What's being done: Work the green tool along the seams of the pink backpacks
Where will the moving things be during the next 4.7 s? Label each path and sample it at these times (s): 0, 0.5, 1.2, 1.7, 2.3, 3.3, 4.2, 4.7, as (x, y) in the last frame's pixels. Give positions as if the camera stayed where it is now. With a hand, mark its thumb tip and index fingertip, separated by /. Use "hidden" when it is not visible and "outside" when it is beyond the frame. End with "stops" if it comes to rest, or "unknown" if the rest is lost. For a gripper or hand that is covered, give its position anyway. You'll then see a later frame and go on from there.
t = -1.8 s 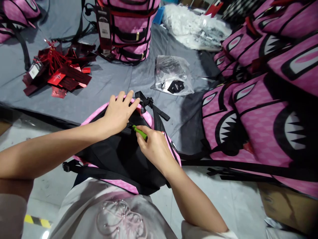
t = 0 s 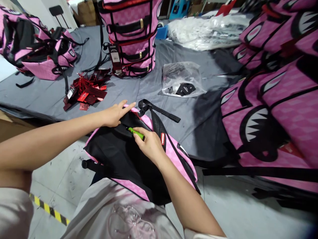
green pen-shaped tool: (136, 133) (132, 134) (123, 127) (121, 128) (126, 128) (124, 125) (124, 127) (190, 103)
pink shark-print backpack: (139, 156) (140, 156) (141, 154) (139, 153) (140, 153) (138, 152) (137, 152) (130, 151)
right hand: (135, 135)/(132, 130) (130, 136)/(126, 132) (122, 130)/(119, 125) (121, 130)/(118, 125) (123, 130)/(120, 124) (125, 129)/(121, 127) (123, 129)/(120, 125) (182, 103)/(185, 102)

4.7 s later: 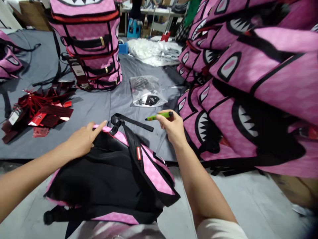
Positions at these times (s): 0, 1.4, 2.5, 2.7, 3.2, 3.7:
green pen-shaped tool: (160, 116) (131, 137) (99, 147) (95, 147) (96, 144) (91, 142)
pink shark-print backpack: (112, 176) (118, 181) (111, 187) (109, 183) (111, 180) (115, 180)
left hand: (92, 140)/(105, 121) (100, 145)/(107, 118) (90, 153)/(82, 134) (90, 154)/(85, 134) (90, 153)/(85, 134) (90, 151)/(84, 133)
right hand: (153, 117)/(155, 116) (126, 140)/(125, 140) (100, 149)/(93, 148) (94, 149)/(91, 151) (90, 151)/(85, 148) (89, 146)/(92, 146)

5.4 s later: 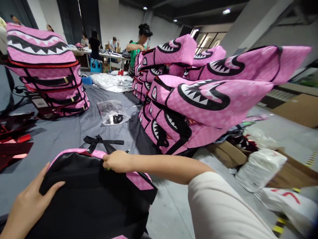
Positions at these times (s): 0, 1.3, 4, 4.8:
green pen-shaped tool: (107, 167) (109, 169) (248, 158) (133, 151)
pink shark-print backpack: (94, 196) (89, 195) (248, 56) (168, 52)
pink shark-print backpack: (42, 54) (42, 54) (42, 54) (50, 55)
right hand: (111, 164)/(109, 166) (108, 177)/(99, 173) (243, 134)/(230, 131) (124, 147)/(123, 152)

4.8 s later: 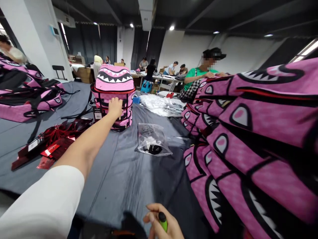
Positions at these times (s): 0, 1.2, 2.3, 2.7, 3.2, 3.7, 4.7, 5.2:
green pen-shaped tool: (162, 222) (150, 197) (143, 213) outside (143, 213) (142, 234) (140, 238) (142, 234)
pink shark-print backpack: (114, 85) (64, 236) (90, 225) (92, 217) (93, 197) (88, 193) stops
left hand: (122, 109)/(121, 102) outside (132, 196)/(126, 185) (120, 195)/(118, 176) (118, 206)/(121, 196) (116, 216)/(115, 216) (119, 217)/(119, 222) (119, 217)/(119, 220)
right hand: (152, 209)/(148, 208) (137, 194)/(141, 179) (134, 213)/(144, 211) (139, 235)/(146, 215) (138, 209)/(137, 200) (131, 220)/(133, 225) stops

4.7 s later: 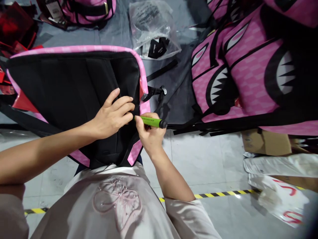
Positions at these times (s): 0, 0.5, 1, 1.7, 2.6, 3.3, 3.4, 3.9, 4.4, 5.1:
green pen-shaped tool: (151, 122) (152, 119) (154, 119) (157, 127) (160, 128) (157, 124) (156, 125) (148, 127) (126, 123) (133, 131)
pink shark-print backpack: (82, 103) (83, 104) (83, 105) (90, 118) (95, 130) (103, 132) (103, 132) (103, 132) (103, 132) (110, 138)
left hand: (127, 117)/(128, 120) (127, 116)/(128, 119) (128, 116)/(127, 118) (117, 115)/(114, 107) (123, 119)/(121, 121) outside outside outside (88, 83)/(87, 38) (110, 109)/(136, 68)
right hand: (140, 115)/(142, 119) (140, 114)/(142, 118) (142, 114)/(144, 117) (142, 125)/(144, 118) (147, 122)/(144, 118) (143, 119)/(145, 109) (141, 120)/(143, 110) (136, 123)/(136, 110) (121, 118)/(114, 110) (124, 131)/(122, 120)

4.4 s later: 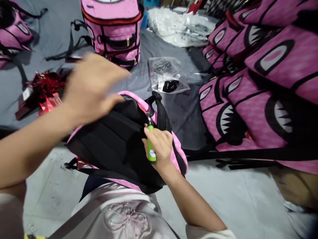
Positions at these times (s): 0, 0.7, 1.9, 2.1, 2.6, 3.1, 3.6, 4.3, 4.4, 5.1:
green pen-shaped tool: (151, 142) (156, 150) (151, 135) (151, 135) (153, 136) (146, 137) (143, 134) (138, 135) (134, 131) (129, 126)
pink shark-print backpack: (124, 146) (132, 154) (130, 148) (130, 148) (131, 149) (130, 155) (138, 156) (138, 156) (140, 156) (137, 153)
left hand: (128, 111)/(136, 88) (133, 129)/(160, 103) (138, 121)/(149, 100) (138, 120)/(148, 100) (138, 120)/(149, 100) (122, 125)/(142, 89) (121, 117)/(144, 97) (111, 114)/(138, 97) (112, 114)/(138, 96) (113, 113)/(136, 96)
right hand: (146, 138)/(144, 131) (148, 150)/(148, 140) (148, 137)/(140, 133) (149, 137)/(139, 135) (149, 136)/(138, 133) (144, 139)/(136, 132) (140, 135)/(132, 127) (136, 136)/(127, 130) (132, 134)/(124, 128) (124, 127)/(119, 121)

